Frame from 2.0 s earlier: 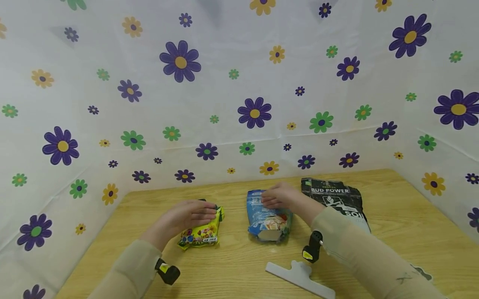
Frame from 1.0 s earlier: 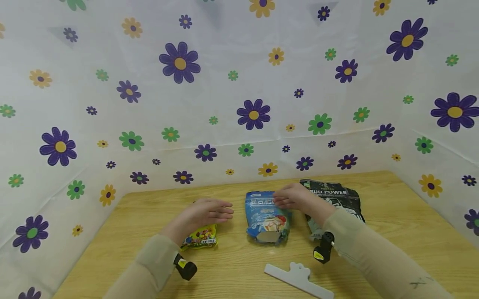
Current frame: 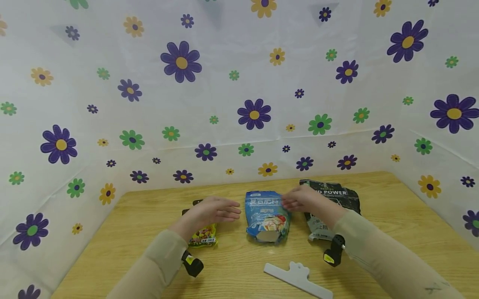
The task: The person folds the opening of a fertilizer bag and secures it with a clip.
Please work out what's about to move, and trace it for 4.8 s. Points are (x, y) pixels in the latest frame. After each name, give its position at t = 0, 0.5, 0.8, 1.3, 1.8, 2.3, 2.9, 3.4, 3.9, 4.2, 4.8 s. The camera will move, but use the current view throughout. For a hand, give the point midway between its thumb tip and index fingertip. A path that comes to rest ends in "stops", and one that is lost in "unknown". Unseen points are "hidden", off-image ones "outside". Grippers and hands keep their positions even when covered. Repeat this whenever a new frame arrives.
left hand: (230, 200) (235, 203) (238, 205) (237, 207) (236, 206) (237, 206) (242, 212) stops
right hand: (272, 195) (276, 200) (278, 202) (278, 204) (278, 203) (276, 207) stops

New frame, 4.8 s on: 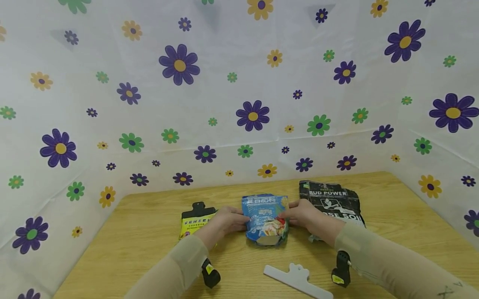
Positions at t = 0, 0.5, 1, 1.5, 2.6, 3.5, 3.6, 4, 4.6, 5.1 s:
blue fertilizer bag: (266, 219) (266, 219) (265, 218) (264, 217) (260, 212) stops
left hand: (240, 212) (239, 211) (239, 211) (238, 209) (235, 206) (231, 203) (231, 202) (230, 203) (230, 205) (230, 207)
right hand: (274, 207) (274, 206) (275, 204) (273, 201) (271, 196) (268, 195) (268, 195) (267, 199) stops

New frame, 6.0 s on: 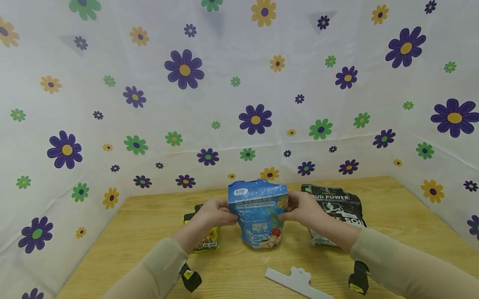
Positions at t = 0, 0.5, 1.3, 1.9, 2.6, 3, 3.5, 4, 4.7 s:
left hand: (231, 209) (229, 208) (227, 207) (226, 206) (225, 201) (224, 197) (224, 197) (222, 194) (223, 198)
right hand: (268, 207) (271, 206) (272, 208) (273, 202) (272, 197) (271, 197) (271, 194) (270, 191) (270, 195)

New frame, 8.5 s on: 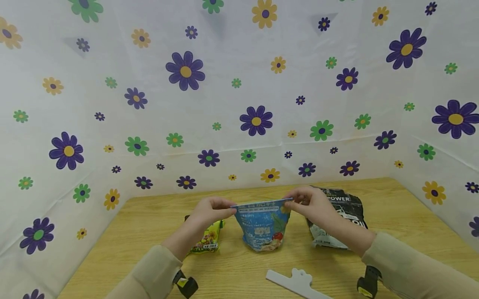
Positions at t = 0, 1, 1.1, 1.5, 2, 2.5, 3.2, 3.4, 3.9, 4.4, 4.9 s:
right hand: (275, 199) (276, 200) (276, 200) (277, 201) (280, 201) (280, 202) (283, 204) (284, 206) (285, 213) (289, 220) (290, 225)

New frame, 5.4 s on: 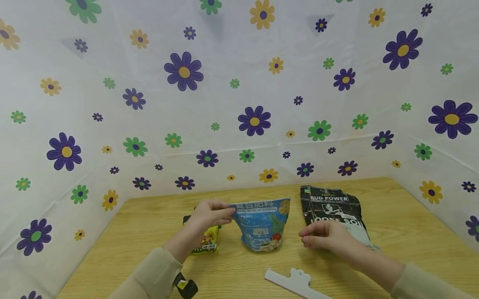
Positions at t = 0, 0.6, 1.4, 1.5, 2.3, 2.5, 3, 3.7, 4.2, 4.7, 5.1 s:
right hand: (290, 232) (290, 239) (289, 248) (289, 249) (288, 257) (288, 260) (286, 262) stops

